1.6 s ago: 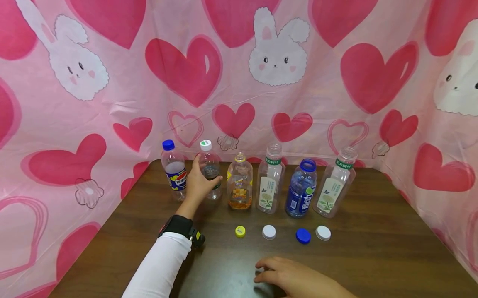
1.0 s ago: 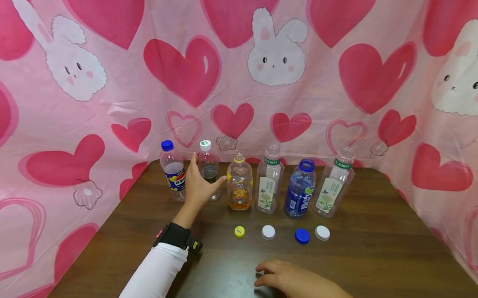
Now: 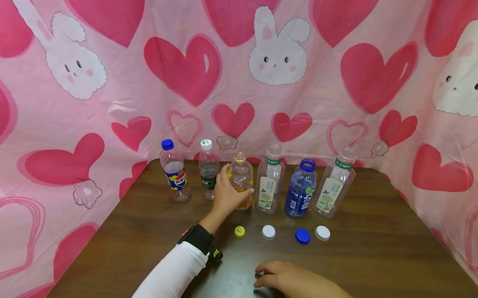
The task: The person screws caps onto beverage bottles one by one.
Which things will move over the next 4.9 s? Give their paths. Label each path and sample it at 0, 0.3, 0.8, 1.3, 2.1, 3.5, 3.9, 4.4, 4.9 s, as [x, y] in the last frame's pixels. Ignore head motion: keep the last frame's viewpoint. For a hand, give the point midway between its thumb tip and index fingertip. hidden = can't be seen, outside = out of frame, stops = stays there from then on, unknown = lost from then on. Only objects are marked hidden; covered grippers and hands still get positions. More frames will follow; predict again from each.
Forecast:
clear bottle with yellow-orange label: [240, 181] [240, 181] [237, 201] [254, 261] [263, 269] [264, 268] [260, 262] [259, 256] [259, 258]
yellow bottle cap: [240, 231] [240, 231] [240, 231] [240, 231] [240, 231] hidden [257, 209] [267, 209] [267, 219]
left hand: [237, 177] [236, 176] [232, 196] [242, 257] [249, 267] [251, 266] [249, 259] [249, 249] [251, 249]
right hand: outside outside [263, 296] [271, 289] [240, 229] [232, 240] [249, 215] [264, 217] [263, 228]

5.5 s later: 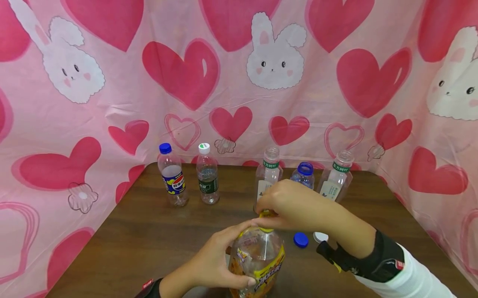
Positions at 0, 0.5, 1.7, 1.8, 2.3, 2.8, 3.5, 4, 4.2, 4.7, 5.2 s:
clear bottle with yellow-orange label: [258, 260] [258, 259] [260, 259] [259, 260] [260, 261] [262, 259] [259, 257] [259, 253] [259, 252] [260, 250] [235, 205]
yellow bottle cap: [266, 217] [266, 221] [267, 222] [267, 222] [267, 220] [268, 219] [267, 217] [265, 213] [264, 211] [264, 209] [232, 172]
left hand: [252, 252] [253, 251] [253, 252] [254, 253] [253, 251] [255, 249] [253, 247] [254, 245] [255, 244] [254, 241] [228, 200]
right hand: [254, 225] [262, 228] [262, 230] [261, 232] [260, 227] [262, 221] [263, 221] [258, 218] [257, 215] [258, 211] [262, 233]

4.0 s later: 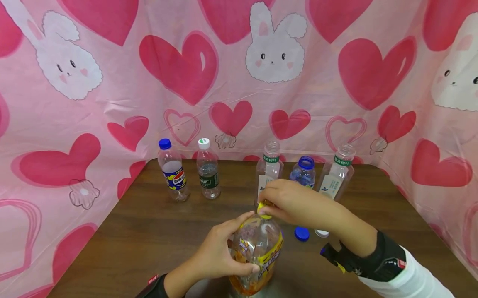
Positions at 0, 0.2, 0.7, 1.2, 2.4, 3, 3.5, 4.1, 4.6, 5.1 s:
clear bottle with yellow-orange label: [256, 251] [256, 250] [258, 247] [232, 202] [236, 175] stops
yellow bottle cap: [264, 209] [263, 207] [263, 205] [231, 167] [236, 150] stops
tall clear bottle with green neck band: [269, 168] [269, 168] [269, 168] [269, 168] [269, 168] [269, 168] [269, 168] [268, 177] [259, 178] [253, 209]
left hand: [254, 240] [255, 239] [254, 237] [228, 196] [233, 170] [232, 174] [261, 174] [266, 171] [258, 173] [241, 205]
right hand: [258, 213] [257, 210] [257, 207] [262, 228] [251, 284] [252, 290] [252, 292] [251, 294] [255, 292] [265, 286]

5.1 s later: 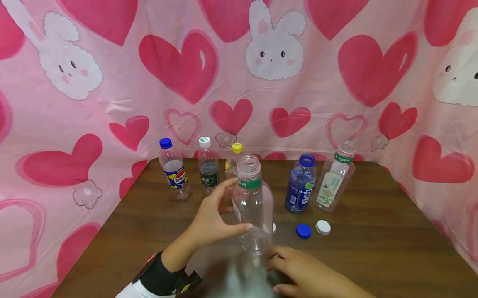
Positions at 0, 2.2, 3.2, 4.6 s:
tall clear bottle with green neck band: [253, 209] [259, 255] stops
white bottle cap: [273, 227] hidden [274, 205] [272, 201]
left hand: [243, 204] [248, 252] [251, 247] [253, 243]

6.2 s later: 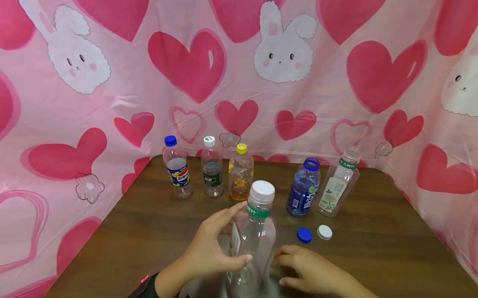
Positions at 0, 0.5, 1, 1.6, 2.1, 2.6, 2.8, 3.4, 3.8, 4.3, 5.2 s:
tall clear bottle with green neck band: [252, 241] [262, 207] [272, 184] [274, 173] stops
white bottle cap: [262, 191] [270, 167] [279, 153] [277, 142] stops
blue wide-mouth bottle: [304, 189] [304, 189] [304, 189] [304, 189] [304, 189] [305, 186] [305, 185] [299, 185] [271, 216] [270, 262] [264, 261]
left hand: [246, 230] [258, 201] [269, 179] [269, 168] [286, 180] [302, 184] [305, 181] [298, 183] [271, 212] [269, 260] [264, 259]
right hand: [273, 278] [270, 286] [269, 287] [266, 286] [266, 287] [265, 288] [267, 285] [273, 280] [282, 271] [291, 243] [294, 240]

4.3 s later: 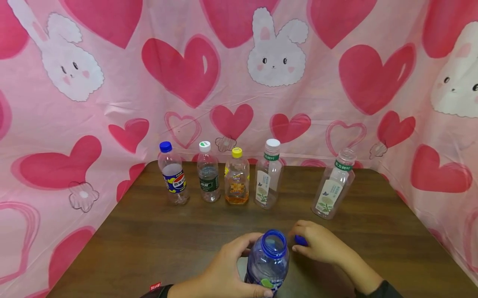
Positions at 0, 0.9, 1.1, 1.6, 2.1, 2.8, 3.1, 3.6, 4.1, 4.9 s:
blue wide-mouth bottle: [267, 267] [262, 265] [262, 265] [261, 261] [260, 264] [260, 262] [260, 262] [261, 261] [260, 260] [261, 257]
blue bottle cap: [300, 240] [299, 237] [298, 237] [285, 220] [277, 238] [276, 229] [277, 233] [275, 226] [276, 224] [274, 221]
left hand: [267, 264] [262, 264] [262, 264] [262, 260] [262, 260] [263, 259] [262, 259] [263, 256] [263, 256] [262, 249]
right hand: [289, 247] [292, 243] [291, 240] [280, 225] [273, 243] [264, 232] [273, 239] [267, 231] [268, 225] [266, 225]

